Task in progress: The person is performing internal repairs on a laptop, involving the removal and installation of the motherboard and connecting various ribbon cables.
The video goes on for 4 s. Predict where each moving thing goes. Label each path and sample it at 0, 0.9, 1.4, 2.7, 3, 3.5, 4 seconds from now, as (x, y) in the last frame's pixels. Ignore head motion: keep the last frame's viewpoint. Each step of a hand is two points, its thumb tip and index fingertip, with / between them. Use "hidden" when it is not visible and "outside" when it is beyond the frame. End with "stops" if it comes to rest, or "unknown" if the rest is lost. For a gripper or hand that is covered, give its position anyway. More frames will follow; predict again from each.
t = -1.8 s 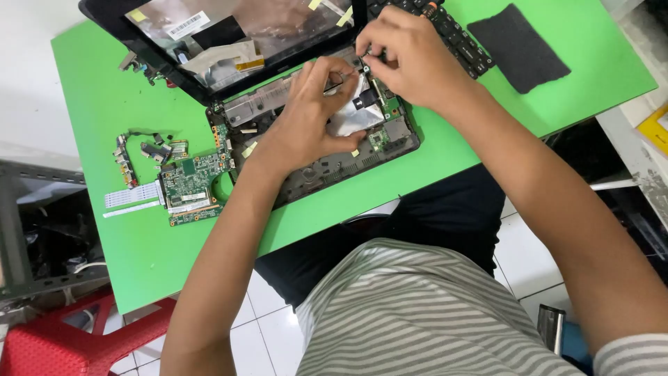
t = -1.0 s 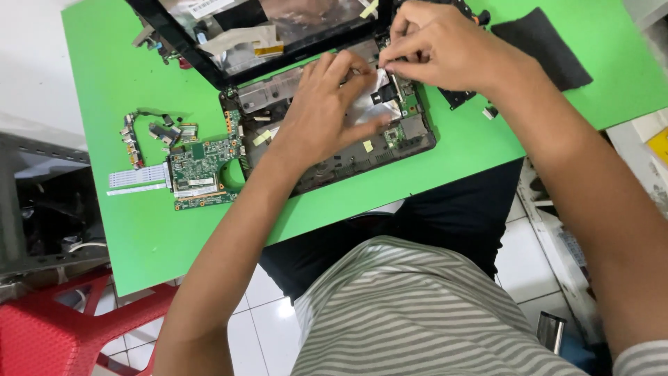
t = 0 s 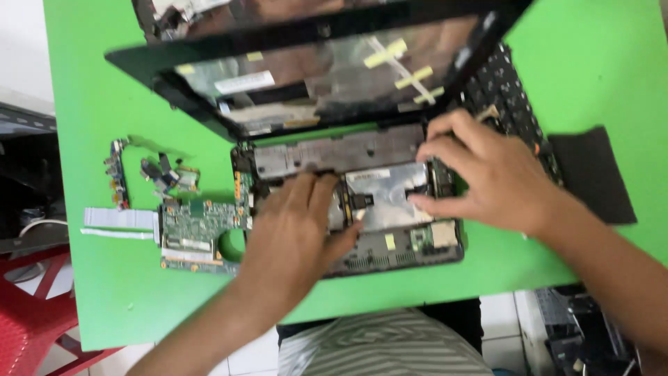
silver foil-covered hard drive: (386, 197) (401, 190) (407, 191) (392, 190) stops
left hand: (361, 219)/(334, 180) (358, 217)/(347, 189) (358, 211)/(352, 188) (372, 231)/(360, 164) (374, 227)/(363, 167) stops
right hand: (416, 199)/(420, 148) (432, 202)/(429, 176) (443, 203)/(435, 164) (412, 228)/(415, 165) (411, 222)/(415, 165) (412, 219)/(414, 169) (412, 229)/(420, 175)

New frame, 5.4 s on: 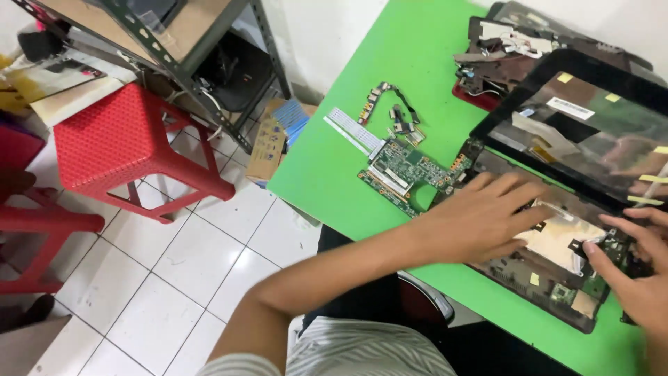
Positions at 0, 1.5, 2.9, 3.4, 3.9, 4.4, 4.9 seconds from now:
green motherboard with white ribbon cables: (406, 173) (421, 136) (385, 130) (381, 126) stops
left hand: (525, 248)/(550, 212) (396, 158)/(405, 146) (364, 136)/(349, 147) (403, 150)/(414, 148) (593, 260)/(604, 246) (532, 217)/(536, 199) (408, 200)/(410, 181)
right hand: (591, 245)/(604, 218) (424, 191)/(422, 185) (553, 255)/(556, 239) (550, 261)/(538, 261) (562, 268)/(547, 261) (606, 268)/(589, 271) (469, 224)/(466, 216)

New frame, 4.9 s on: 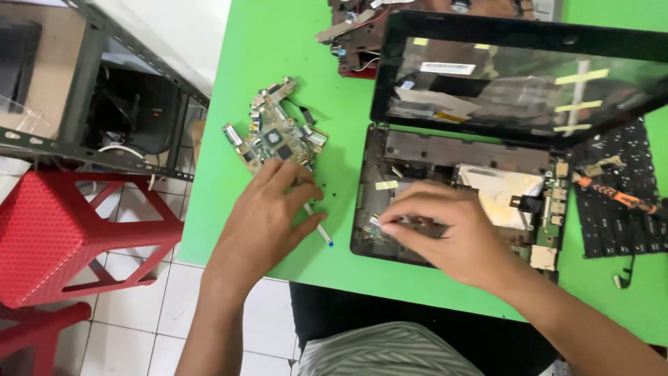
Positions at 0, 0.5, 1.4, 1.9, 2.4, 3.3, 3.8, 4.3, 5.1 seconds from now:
tiny black screw: hidden hidden hidden hidden (347, 160) (413, 152) (406, 161) (406, 162) hidden
left hand: (323, 215)/(316, 196) (286, 207)/(306, 186) (272, 188)/(290, 181) (277, 185)/(292, 180) (280, 190)/(295, 186) (407, 164)/(408, 141) (393, 160)/(396, 154) (396, 154)/(397, 148) (317, 159)/(316, 159)
right hand: (385, 230)/(379, 223) (336, 201)/(327, 193) (326, 199)/(323, 201) (320, 195)/(329, 204) (352, 163)/(344, 159) (424, 154)/(410, 150) (416, 167)/(409, 169) (416, 174)/(408, 171) (359, 197)/(348, 181)

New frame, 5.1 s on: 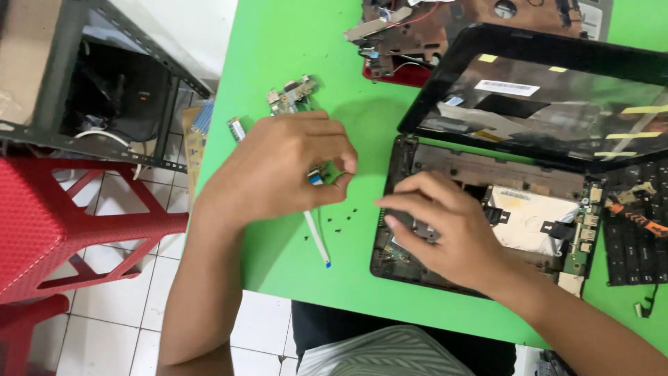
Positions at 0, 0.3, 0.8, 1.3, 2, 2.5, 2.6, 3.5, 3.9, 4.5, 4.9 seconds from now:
green motherboard with white ribbon cables: (280, 117) (280, 117) (280, 117) (280, 117) (280, 117) (280, 117) (280, 117) (280, 117) (280, 117) (280, 117) (298, 142)
left hand: (347, 177)/(347, 178) (320, 220)/(320, 217) (333, 227)/(340, 217) (342, 204)/(348, 196) (343, 185)/(344, 181) (344, 179)/(341, 168) (342, 173)/(340, 164) (400, 210)/(387, 196) (422, 229)/(416, 211) (420, 227)/(408, 208) (329, 199)/(322, 118)
right hand: (388, 219)/(377, 200) (362, 217)/(357, 204) (360, 216)/(357, 213) (433, 230)/(413, 222) (391, 236)/(387, 228) (360, 214)/(361, 216) (359, 220)/(359, 217) (416, 197)/(405, 189) (430, 206)/(421, 206) (419, 207)/(414, 207) (360, 219)/(363, 217)

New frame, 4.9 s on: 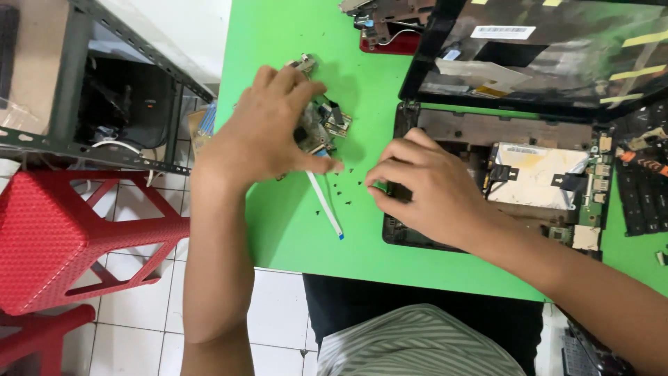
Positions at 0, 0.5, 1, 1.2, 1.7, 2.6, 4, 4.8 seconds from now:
green motherboard with white ribbon cables: (304, 118) (308, 116) (289, 90) (276, 45) outside (317, 42) (302, 24) (297, 13)
left hand: (339, 171)/(325, 93) (327, 162)/(329, 97) (313, 114)/(320, 71) (298, 64)/(297, 27) outside/(309, 4) (340, 105)/(318, 13) (345, 42)/outside outside
right hand: (370, 188)/(373, 186) (364, 185)/(360, 180) (362, 172)/(357, 166) (367, 167)/(360, 160) (370, 169)/(363, 168) (375, 171)/(367, 167) (369, 172)/(363, 176) (360, 189)/(356, 184)

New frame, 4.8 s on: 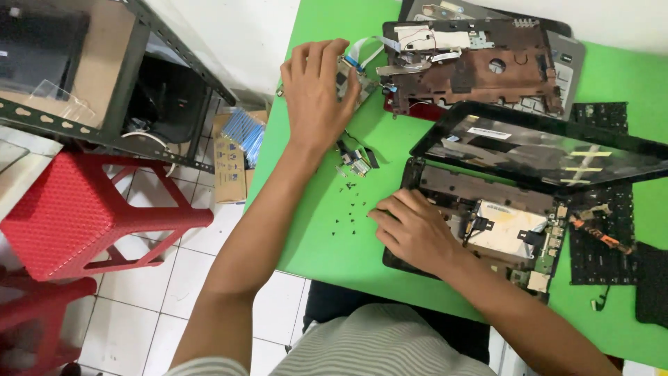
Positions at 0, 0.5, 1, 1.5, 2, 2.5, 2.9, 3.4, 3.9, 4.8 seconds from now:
left hand: (351, 67)/(345, 47) (353, 68)/(348, 65) (356, 74)/(356, 65) (359, 75)/(359, 56) (371, 81)/(372, 55) (370, 82)/(377, 57) (370, 89)/(377, 63) (372, 89)/(379, 70) stops
right hand: (375, 219)/(373, 215) (375, 219)/(374, 217) (347, 227)/(341, 221) (340, 224)/(338, 221) (491, 210)/(477, 219) (502, 226)/(487, 226) (416, 205)/(411, 200) (363, 222)/(357, 220) (350, 234)/(338, 232) (426, 241)/(414, 234)

